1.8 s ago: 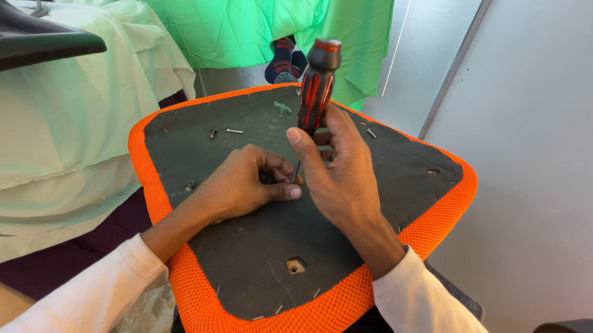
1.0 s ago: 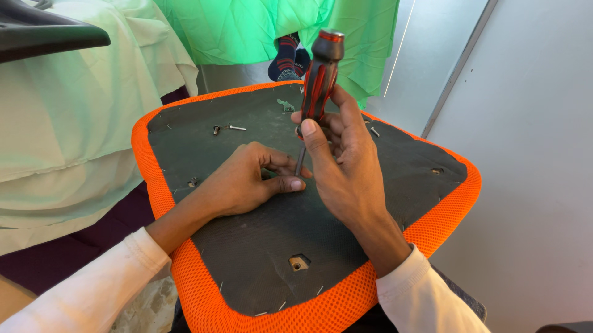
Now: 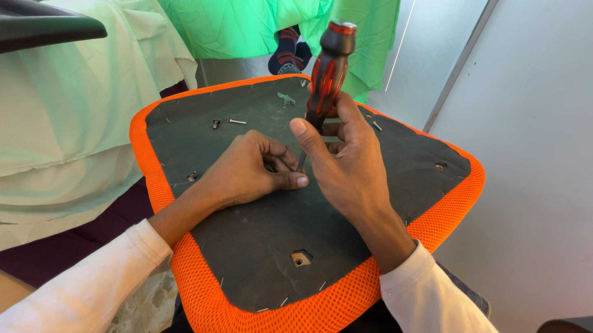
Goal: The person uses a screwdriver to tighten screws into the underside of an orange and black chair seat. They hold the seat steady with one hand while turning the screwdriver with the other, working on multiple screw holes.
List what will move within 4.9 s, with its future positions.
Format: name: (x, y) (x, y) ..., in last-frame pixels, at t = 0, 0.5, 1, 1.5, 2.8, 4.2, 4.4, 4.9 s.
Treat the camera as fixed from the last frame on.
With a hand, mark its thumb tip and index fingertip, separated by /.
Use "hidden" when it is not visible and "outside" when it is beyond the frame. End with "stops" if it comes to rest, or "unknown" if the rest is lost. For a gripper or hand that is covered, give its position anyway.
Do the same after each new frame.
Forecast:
red and black screwdriver: (322, 96) (316, 102) (303, 101) (312, 97) (320, 97) (314, 96) stops
left hand: (301, 183)/(293, 178) (298, 189)/(287, 181) (298, 188)/(289, 180) (303, 187)/(305, 176) (302, 185)/(304, 177) (302, 188)/(299, 182) (300, 191)/(291, 183) (303, 190)/(294, 182)
right hand: (297, 125)/(316, 89) (291, 131)/(305, 94) (283, 137)/(295, 97) (291, 130)/(311, 85) (298, 123)/(315, 86) (298, 121)/(316, 82) (294, 127)/(312, 91) (302, 126)/(318, 84)

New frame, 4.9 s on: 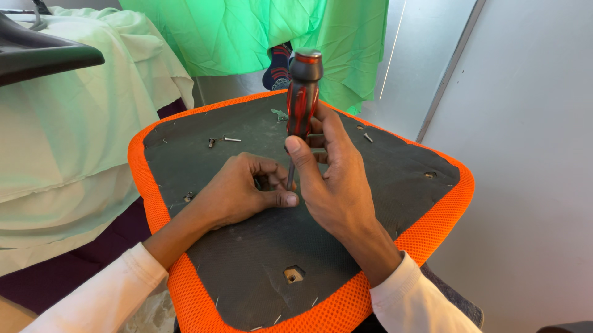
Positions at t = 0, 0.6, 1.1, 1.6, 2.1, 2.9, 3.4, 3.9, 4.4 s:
left hand: (296, 203)/(288, 196) (297, 201)/(298, 193) (296, 200)/(298, 193) (296, 198)/(291, 194) (297, 199)/(294, 196) (297, 199)/(300, 190) (296, 196)/(301, 189) (295, 197)/(301, 190) (290, 202)/(291, 193)
right hand: (291, 143)/(305, 103) (288, 138)/(317, 95) (292, 139)/(307, 99) (290, 140)/(323, 92) (289, 143)/(304, 97) (282, 141)/(299, 107) (291, 139)/(304, 103) (291, 139)/(305, 101) (285, 144)/(302, 106)

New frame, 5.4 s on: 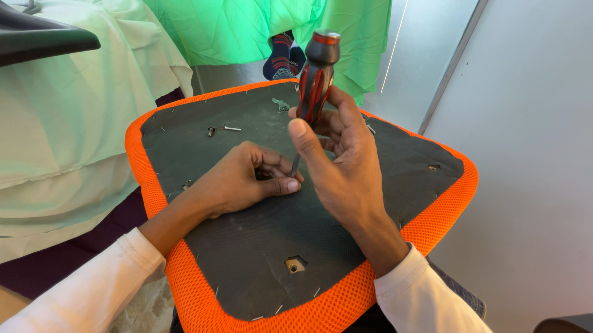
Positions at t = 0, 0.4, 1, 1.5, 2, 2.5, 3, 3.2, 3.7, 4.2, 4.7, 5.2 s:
red and black screwdriver: (311, 101) (311, 102) (310, 101) (307, 98) (322, 103) (303, 102) (291, 95) (303, 97) (317, 102) (328, 117) (331, 116) (332, 114)
left hand: (298, 189)/(300, 184) (298, 189)/(303, 182) (295, 191)/(287, 185) (303, 185)/(300, 179) (301, 190)/(301, 184) (302, 189)/(292, 187) (307, 190)/(271, 182) (310, 197)/(275, 183) (297, 189)/(296, 183) (297, 194)/(290, 183) (300, 193)/(294, 175) (300, 191)/(306, 183)
right hand: (295, 126)/(313, 88) (290, 131)/(313, 86) (293, 129)/(312, 87) (297, 125)/(316, 82) (298, 125)/(306, 104) (292, 129)/(300, 94) (286, 134)/(305, 94) (286, 133)/(320, 96) (296, 126)/(322, 91) (286, 132)/(307, 94) (292, 125)/(316, 95) (294, 121)/(316, 94)

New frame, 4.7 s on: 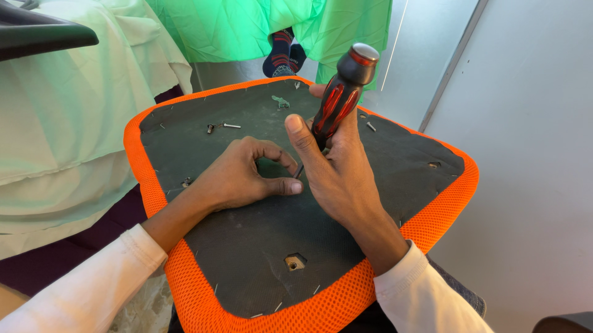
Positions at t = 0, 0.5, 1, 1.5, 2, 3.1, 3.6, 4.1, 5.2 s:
red and black screwdriver: (332, 113) (333, 111) (326, 118) (309, 95) (322, 100) (280, 102) (317, 107) (324, 105) (309, 101)
left hand: (300, 191)/(294, 173) (300, 189)/(306, 181) (298, 194)/(293, 185) (297, 184)/(300, 174) (296, 186)/(299, 173) (297, 187)/(292, 178) (298, 189)/(303, 177) (297, 182)/(293, 172) (298, 187)/(300, 177)
right hand: (293, 122)/(317, 92) (295, 118)/(317, 91) (282, 120)/(328, 77) (287, 118)/(315, 83) (296, 113)/(307, 93) (277, 134)/(286, 97) (286, 128)/(292, 101) (291, 125)/(313, 89) (287, 130)/(302, 95)

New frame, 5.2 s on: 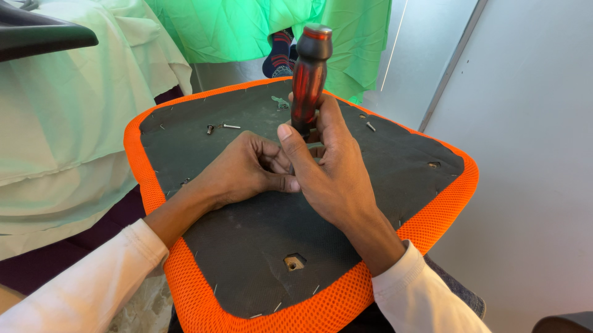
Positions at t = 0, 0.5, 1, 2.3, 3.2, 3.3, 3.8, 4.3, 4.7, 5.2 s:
red and black screwdriver: (306, 101) (307, 103) (321, 110) (309, 102) (318, 104) (318, 105) (294, 102) (302, 102) (329, 117) (330, 104)
right hand: (284, 130)/(299, 95) (283, 135)/(297, 98) (285, 131)/(301, 96) (284, 130)/(297, 99) (288, 127)/(299, 104) (287, 129)/(298, 103) (281, 132)/(290, 109) (283, 134)/(293, 108) (284, 135)/(299, 105) (290, 122)/(307, 94)

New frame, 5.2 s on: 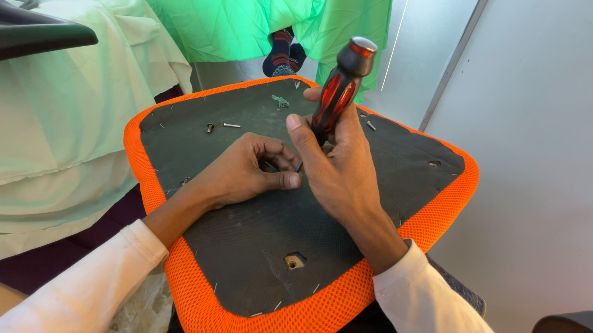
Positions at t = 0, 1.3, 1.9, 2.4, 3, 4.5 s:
red and black screwdriver: (333, 105) (332, 110) (324, 105) (317, 105) (320, 100) (308, 96)
left hand: (298, 185)/(297, 173) (301, 187)/(309, 180) (301, 192)/(288, 180) (302, 196)/(292, 179) (302, 189)/(306, 182) (301, 189)/(297, 180)
right hand: (292, 122)/(310, 94) (292, 118)/(323, 83) (289, 117)/(314, 83) (288, 124)/(307, 90) (292, 119)/(308, 92) (292, 127)/(304, 102)

